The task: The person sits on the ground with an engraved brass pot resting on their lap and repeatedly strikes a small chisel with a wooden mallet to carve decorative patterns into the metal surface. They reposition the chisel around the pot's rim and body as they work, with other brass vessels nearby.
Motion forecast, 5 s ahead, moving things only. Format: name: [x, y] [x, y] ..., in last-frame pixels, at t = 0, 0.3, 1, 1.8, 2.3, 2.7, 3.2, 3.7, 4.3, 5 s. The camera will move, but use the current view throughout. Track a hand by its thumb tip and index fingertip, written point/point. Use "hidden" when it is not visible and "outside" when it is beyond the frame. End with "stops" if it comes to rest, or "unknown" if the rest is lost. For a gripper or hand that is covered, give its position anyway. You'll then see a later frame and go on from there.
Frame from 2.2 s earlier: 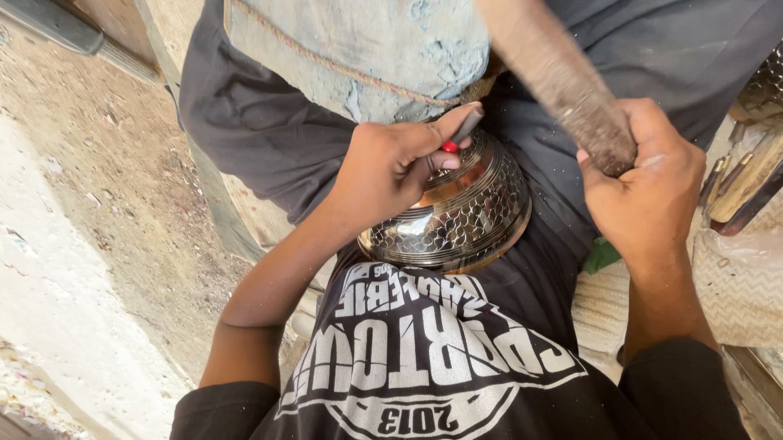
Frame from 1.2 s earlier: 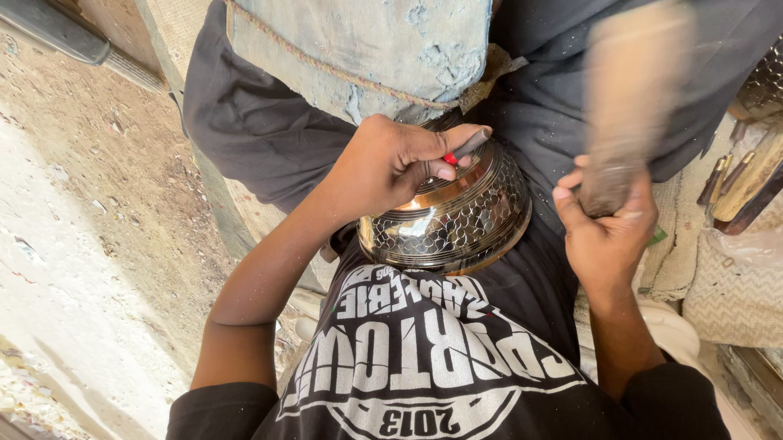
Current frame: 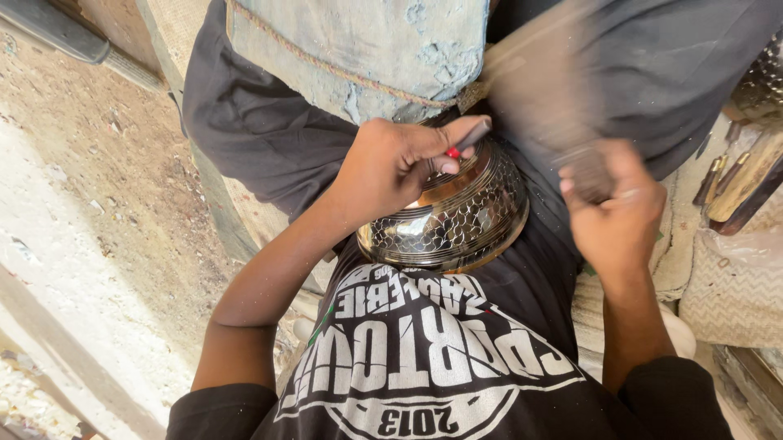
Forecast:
engraved brass pot: [445, 210] [445, 210] [423, 196] [439, 203] stops
small metal chisel with red band: [469, 139] [465, 141] [360, 133] [266, 125] [421, 123] [425, 126] [422, 127] [422, 125] [420, 126] [410, 124]
wooden mallet stick: [553, 104] [534, 137] [513, 180] [538, 130] outside outside [446, 73] [443, 61] outside [477, 42]
left hand: [437, 160]/[469, 140] [424, 163]/[455, 138] [400, 84]/[400, 79] [297, 127]/[263, 101] [423, 154]/[417, 108] [415, 158]/[417, 96] [421, 156]/[417, 102] [418, 154]/[415, 99] [413, 153]/[411, 98] [423, 149]/[412, 93]
right hand: [565, 175]/[589, 152] [563, 198]/[578, 173] [493, 257]/[515, 243] [533, 187]/[528, 183] [555, 130]/[601, 73] [525, 83]/[532, 36] [535, 87]/[523, 43] [531, 81]/[510, 24] [515, 77]/[502, 36] [562, 93]/[543, 48]

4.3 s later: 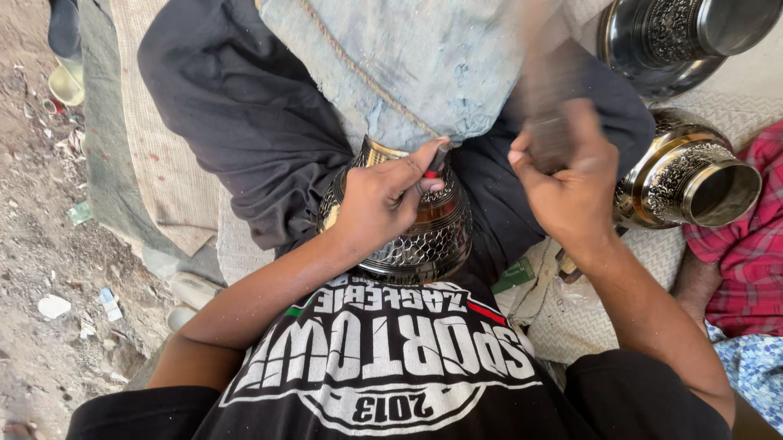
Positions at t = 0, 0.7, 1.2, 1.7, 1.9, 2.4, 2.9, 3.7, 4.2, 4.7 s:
small metal chisel with red band: [436, 163] [437, 161] [459, 171] [457, 171] [458, 173] [460, 171] [459, 170] [459, 170] [455, 172] [452, 175]
wooden mallet stick: [546, 79] [496, 115] [511, 135] [479, 150] [476, 150] [497, 131] [580, 116] [481, 142] [597, 124] [530, 131]
left hand: [418, 181]/[440, 139] [438, 184]/[451, 139] [436, 192]/[469, 155] [429, 190]/[471, 150] [432, 193]/[471, 154] [431, 191]/[476, 153] [432, 192]/[472, 155] [434, 189]/[471, 155] [423, 190]/[471, 151] [432, 198]/[469, 154]
right hand: [524, 155]/[530, 126] [543, 175]/[543, 140] [534, 188]/[548, 158] [515, 189]/[523, 163] [513, 187]/[523, 167] [509, 178]/[527, 159] [505, 182]/[525, 162] [503, 184]/[522, 160] [517, 187]/[540, 159] [501, 193]/[518, 167]

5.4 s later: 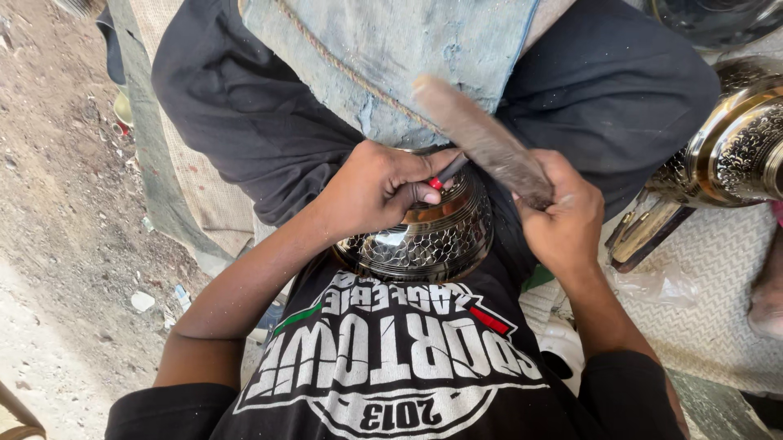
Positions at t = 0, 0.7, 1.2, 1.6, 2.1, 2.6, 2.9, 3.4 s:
small metal chisel with red band: [450, 170] [440, 171] [440, 171] [442, 171] [422, 172] [427, 170] stops
wooden mallet stick: [483, 141] [480, 147] [604, 87] [481, 133] [516, 108] [548, 117] [502, 120] [601, 75]
left hand: [428, 195]/[462, 153] [415, 192]/[444, 161] [409, 188]/[454, 150] [414, 188]/[452, 153] [411, 196]/[433, 156] [399, 183]/[436, 148] [404, 187]/[439, 149] [412, 201]/[440, 156]
right hand: [508, 190]/[525, 159] [516, 186]/[529, 149] [514, 181]/[532, 152] [509, 178]/[524, 148] [530, 173]/[544, 139] [513, 182]/[526, 160] [513, 178]/[534, 148] [516, 180]/[536, 144]

